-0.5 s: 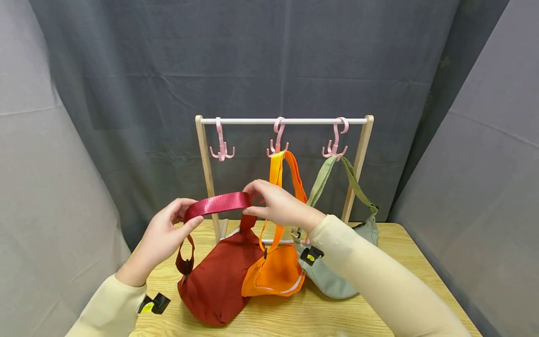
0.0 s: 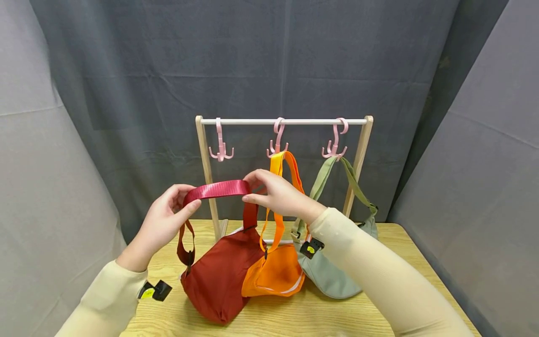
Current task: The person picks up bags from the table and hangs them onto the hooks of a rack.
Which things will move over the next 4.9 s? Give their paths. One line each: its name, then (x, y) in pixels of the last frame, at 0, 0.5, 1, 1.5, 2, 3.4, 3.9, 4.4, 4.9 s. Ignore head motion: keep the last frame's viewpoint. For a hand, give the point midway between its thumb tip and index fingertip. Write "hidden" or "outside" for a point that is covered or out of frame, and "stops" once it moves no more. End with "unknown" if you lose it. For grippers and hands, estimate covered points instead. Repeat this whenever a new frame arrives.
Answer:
dark red shoulder bag: (220, 275) (221, 270) (221, 269) (221, 265) (215, 259) stops
left hand: (209, 197) (210, 184) (207, 174) (206, 163) (205, 151) (211, 150) (212, 153) stops
right hand: (252, 191) (253, 180) (251, 170) (249, 160) (249, 151) (246, 146) (245, 152) stops

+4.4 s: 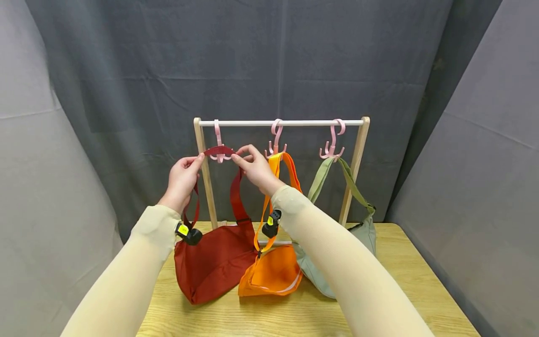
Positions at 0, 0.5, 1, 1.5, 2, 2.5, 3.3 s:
left hand: (212, 158) (212, 157) (211, 155) (215, 156) (214, 158) (216, 163) (218, 169)
right hand: (243, 156) (242, 157) (239, 159) (242, 157) (241, 159) (242, 163) (243, 170)

